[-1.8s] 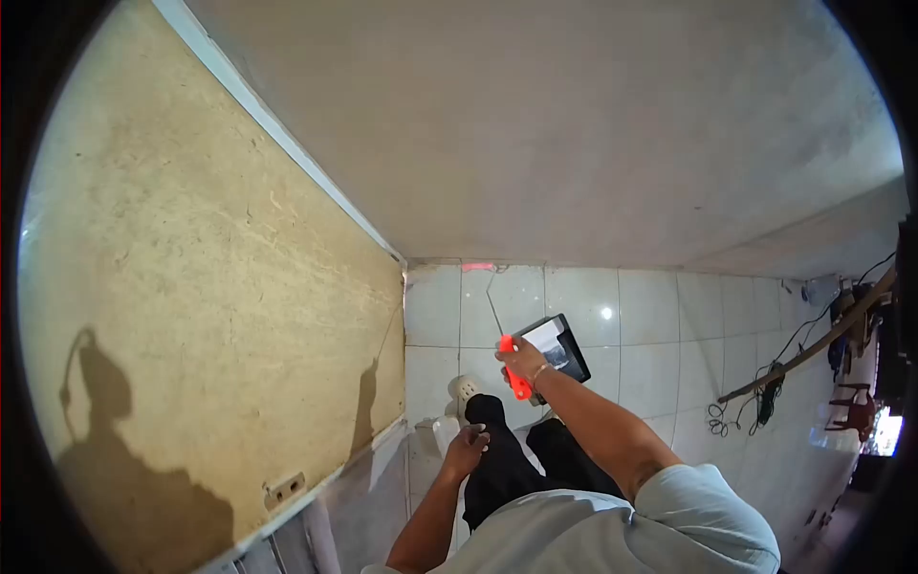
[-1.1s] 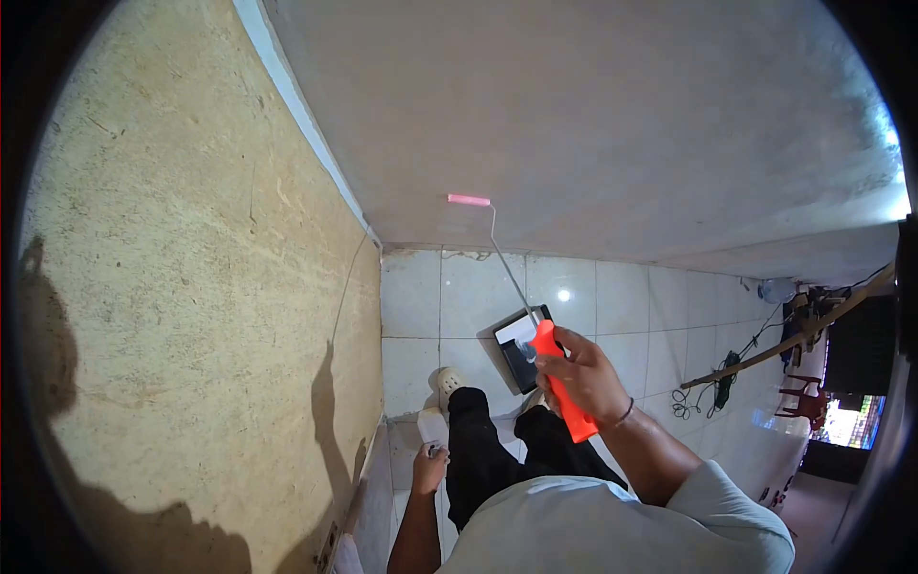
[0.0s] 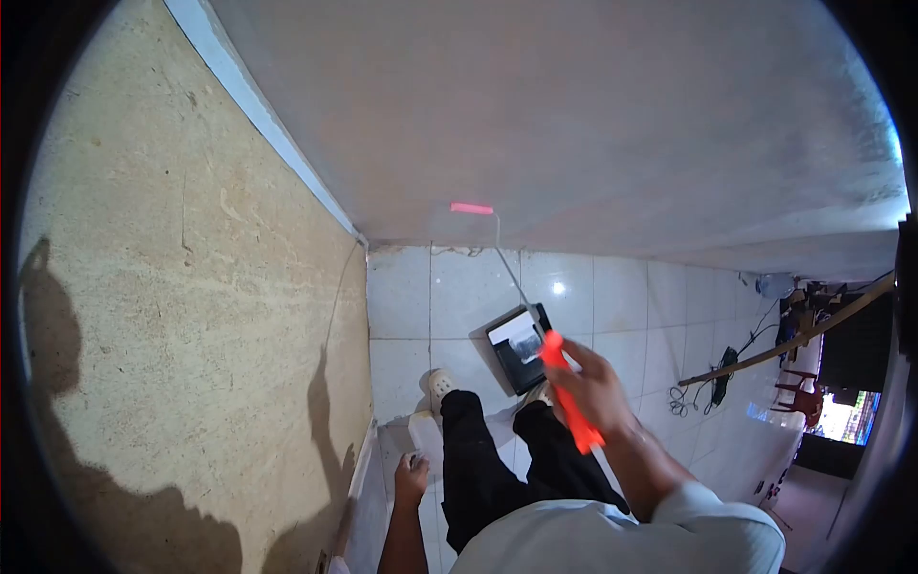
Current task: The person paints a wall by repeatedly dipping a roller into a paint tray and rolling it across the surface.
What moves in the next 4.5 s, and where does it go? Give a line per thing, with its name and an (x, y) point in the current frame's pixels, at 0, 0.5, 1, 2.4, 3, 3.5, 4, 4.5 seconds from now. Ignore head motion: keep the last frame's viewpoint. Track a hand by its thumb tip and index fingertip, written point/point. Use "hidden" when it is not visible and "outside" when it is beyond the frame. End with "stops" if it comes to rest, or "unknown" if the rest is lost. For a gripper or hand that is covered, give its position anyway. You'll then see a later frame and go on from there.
paint roller with orange handle and pink sleeve: (549, 339) (546, 317) (512, 305) (512, 300) (513, 301) (514, 291) (658, 345) (798, 458)
left hand: (423, 461)/(417, 456) (429, 441)/(420, 436) (441, 439)/(432, 431) (428, 446)/(422, 438) (425, 447)/(421, 442) (433, 440)/(428, 436) (451, 398)/(441, 391) (441, 420)/(435, 415)
right hand: (551, 373)/(545, 350) (553, 348)/(546, 328) (511, 329)/(508, 314) (508, 315)/(512, 302) (507, 316)/(511, 304) (512, 305)/(512, 296) (662, 385)/(647, 361) (804, 513)/(786, 450)

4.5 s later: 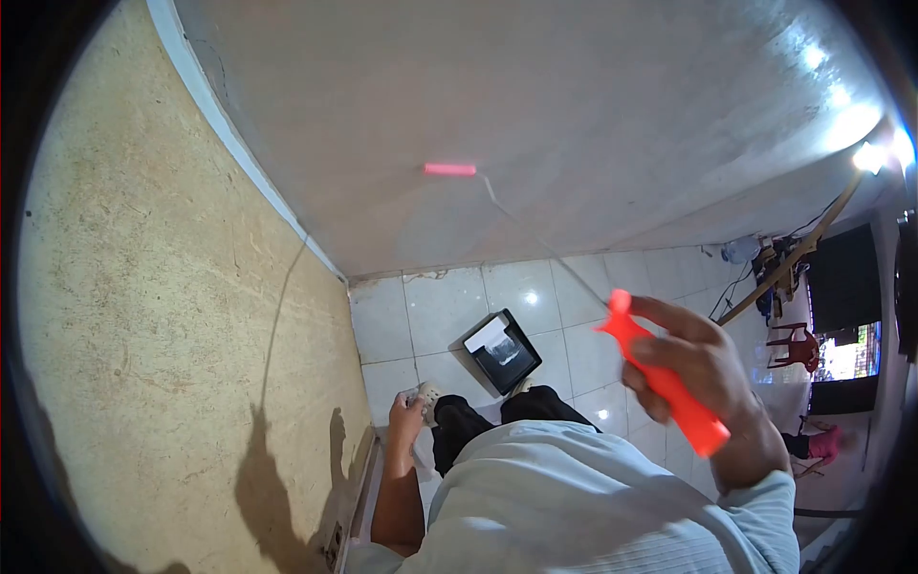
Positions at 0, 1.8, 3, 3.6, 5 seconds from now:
paint roller with orange handle and pink sleeve: (617, 307) (457, 272) (390, 294) (397, 306) (422, 241)
left hand: (420, 397)/(416, 397) (432, 405)/(427, 404) (402, 399)/(407, 394) (385, 364)/(401, 373) (415, 431)/(407, 416)
right hand: (643, 345)/(618, 311) (464, 295)/(462, 286) (378, 307)/(387, 295) (384, 319)/(386, 318) (402, 237)/(392, 248)

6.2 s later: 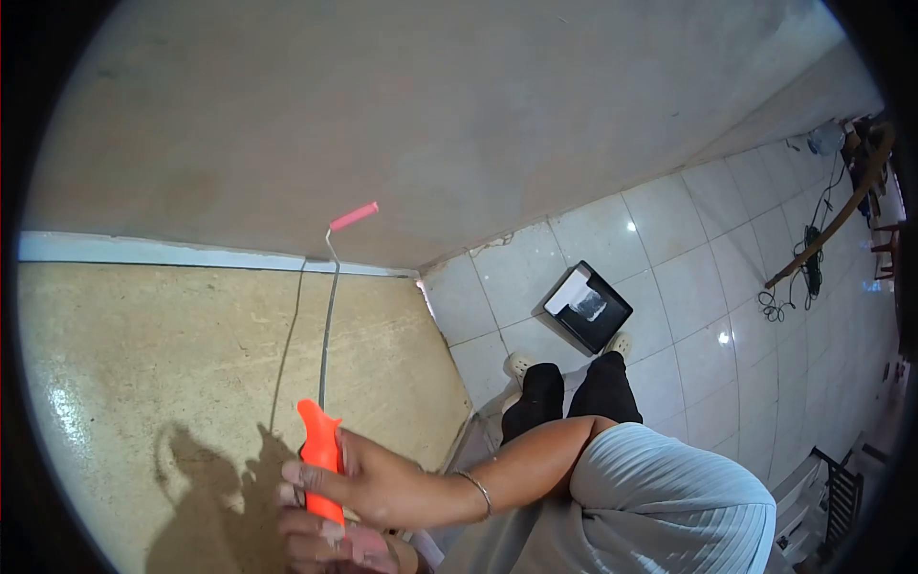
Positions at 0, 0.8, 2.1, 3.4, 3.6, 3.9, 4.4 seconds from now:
paint roller with orange handle and pink sleeve: (318, 413) (381, 289) (321, 464) (541, 413) (616, 528) (695, 427) hidden
left hand: (317, 442)/(315, 444) (354, 317)/(360, 317) (267, 497)/(265, 475) (477, 377)/(463, 361) (490, 369)/(482, 359) (488, 370)/(480, 361) (490, 380)/(481, 375)
right hand: (296, 442)/(299, 459) (361, 299)/(357, 313) (305, 531)/(304, 531) (600, 511)/(543, 481) outside (694, 466)/(697, 447) unknown

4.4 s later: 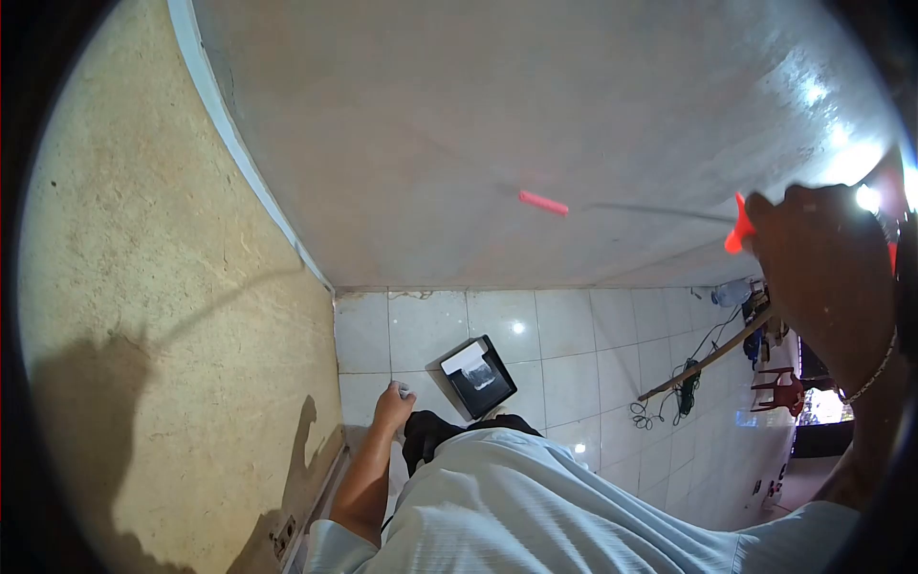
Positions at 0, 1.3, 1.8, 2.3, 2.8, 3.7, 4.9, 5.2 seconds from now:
paint roller with orange handle and pink sleeve: (739, 224) (484, 185) (444, 174) (431, 172) (419, 331) (518, 417) (511, 412) (518, 424)
left hand: (413, 396)/(403, 391) (393, 418)/(380, 415) (389, 416)/(376, 413) (399, 439)/(390, 437) (410, 454)/(405, 453) (449, 461)/(443, 457) (471, 476)/(464, 473) (468, 479)/(461, 477)
right hand: (751, 254)/(754, 224) (530, 169)/(530, 160) (462, 149)/(466, 146) (451, 157)/(454, 154) (424, 338)/(428, 334) (528, 430)/(532, 437) (525, 429)/(528, 434) (533, 442)/(536, 447)

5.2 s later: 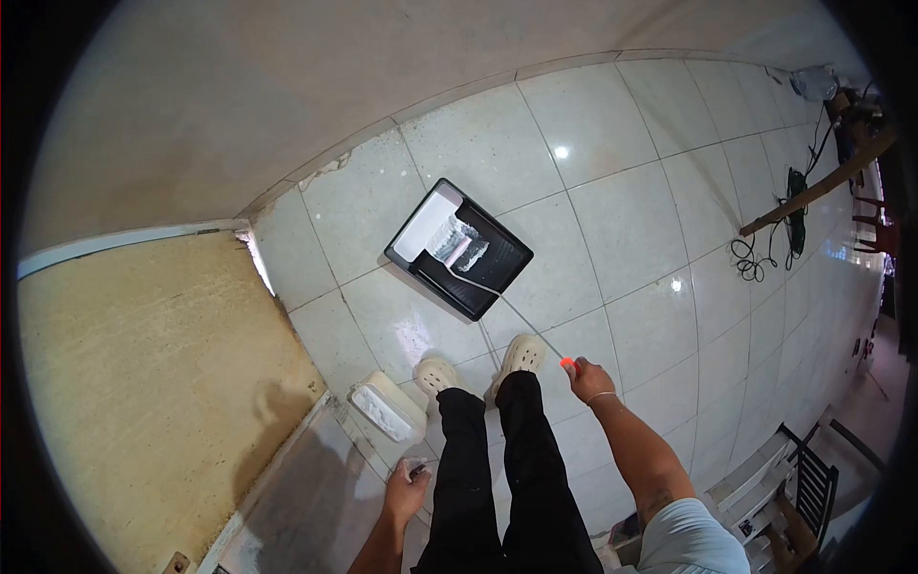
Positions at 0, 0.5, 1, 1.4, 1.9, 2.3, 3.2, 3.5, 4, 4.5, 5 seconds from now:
paint roller with orange handle and pink sleeve: (534, 330) (540, 329) (529, 329) (538, 334) (549, 340) (551, 345) (534, 337) (577, 419) (569, 472) (315, 473) (143, 311)
left hand: (428, 471)/(422, 464) (432, 471)/(426, 463) (435, 469)/(428, 461) (431, 468)/(424, 460) (430, 468)/(424, 461) (423, 468)/(418, 460) (425, 477)/(416, 464) (414, 505)/(405, 484) (326, 559)/(313, 541) (248, 523)/(245, 503) (278, 549)/(283, 541)
right hand: (564, 363)/(575, 368) (569, 360)/(580, 367) (559, 362)/(571, 370) (566, 366)/(579, 375) (575, 371)/(587, 379) (574, 374)/(586, 383) (555, 377)/(567, 381) (574, 467)/(590, 440) (576, 503)/(573, 501) (321, 485)/(341, 505) (145, 318)/(150, 335)

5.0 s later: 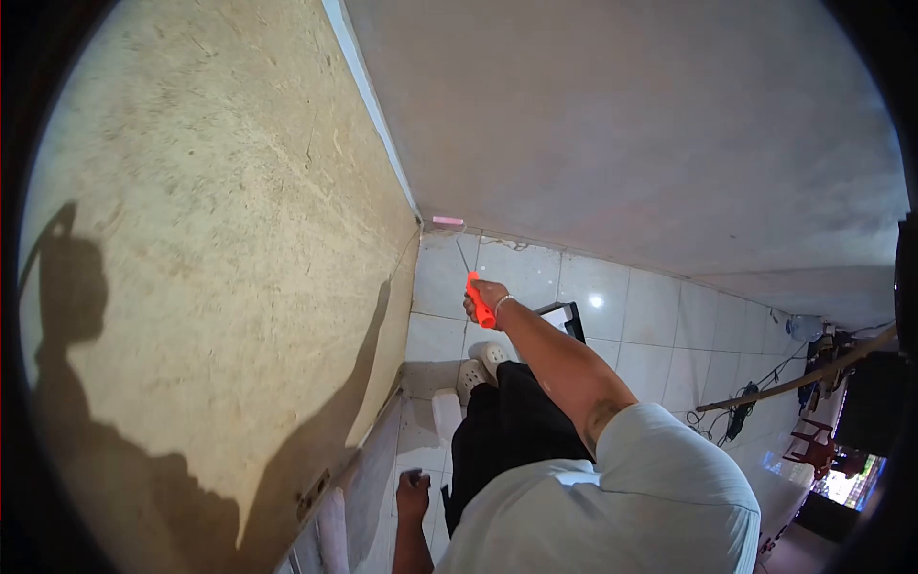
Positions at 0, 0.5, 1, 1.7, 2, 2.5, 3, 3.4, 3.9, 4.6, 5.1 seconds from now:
paint roller with orange handle and pink sleeve: (472, 277) (451, 234) (432, 231) (415, 229) (427, 249) (422, 245) (448, 245) (449, 237) (457, 240) (482, 258) (480, 246)
left hand: (427, 477)/(419, 473) (431, 467)/(425, 466) (430, 459)/(425, 459) (419, 460)/(414, 459) (419, 466)/(413, 464) (416, 474)/(411, 472) (415, 474)/(409, 472) (411, 458)/(405, 456) (418, 449)/(410, 447) (419, 463)/(414, 461) (414, 455)/(408, 452)
right hand: (469, 281)/(466, 294) (441, 241)/(440, 251) (422, 236)/(421, 244) (402, 227)/(402, 232) (418, 261)/(414, 275) (413, 252)/(411, 260) (442, 251)/(441, 260) (444, 242)/(442, 251) (454, 243)/(452, 252) (475, 265)/(473, 276) (477, 256)/(475, 267)

